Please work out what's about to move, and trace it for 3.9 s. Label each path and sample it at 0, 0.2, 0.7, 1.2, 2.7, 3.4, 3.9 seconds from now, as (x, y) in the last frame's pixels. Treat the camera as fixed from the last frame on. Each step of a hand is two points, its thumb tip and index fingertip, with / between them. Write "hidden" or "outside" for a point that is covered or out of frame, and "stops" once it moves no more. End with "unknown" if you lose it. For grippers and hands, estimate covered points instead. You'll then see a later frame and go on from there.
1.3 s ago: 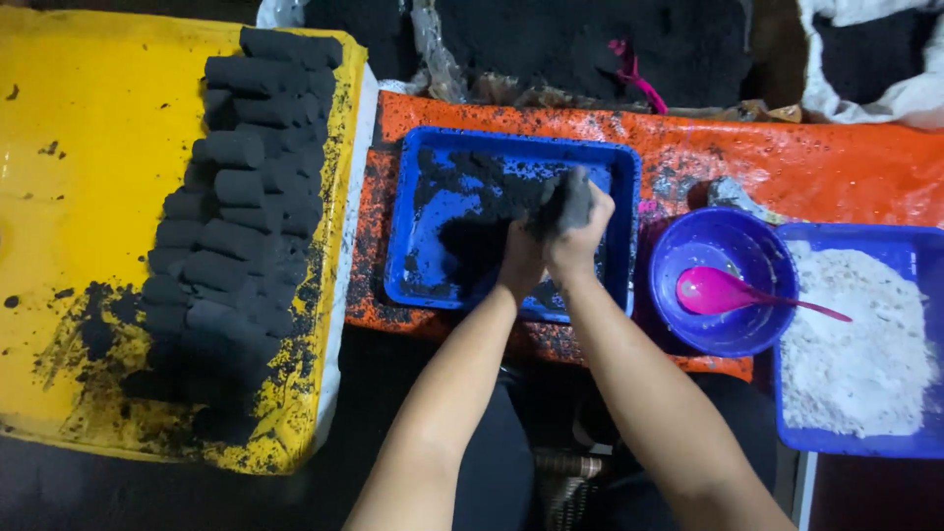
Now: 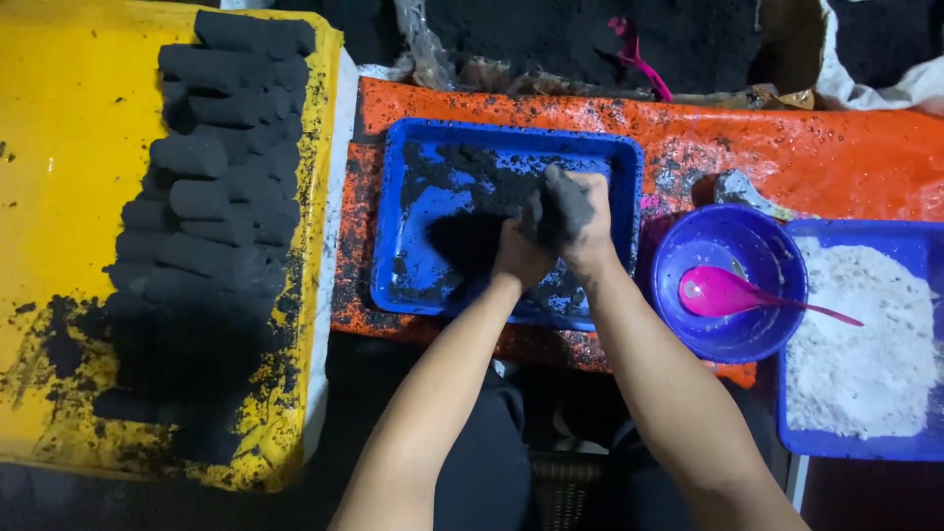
black plunger rod: (553, 205) (554, 210) (570, 215) (712, 207) (354, 467) outside outside
short metal tube mold: hidden hidden hidden (552, 246) outside outside (120, 500)
left hand: (545, 229)/(546, 228) (547, 234)/(548, 232) (557, 235)/(558, 231) (567, 257)/(564, 235) outside outside (107, 486)/(128, 485)
right hand: (538, 169)/(528, 219) (551, 167)/(528, 221) (584, 179)/(555, 226) (798, 116)/(801, 130) (428, 500)/(425, 488) outside outside

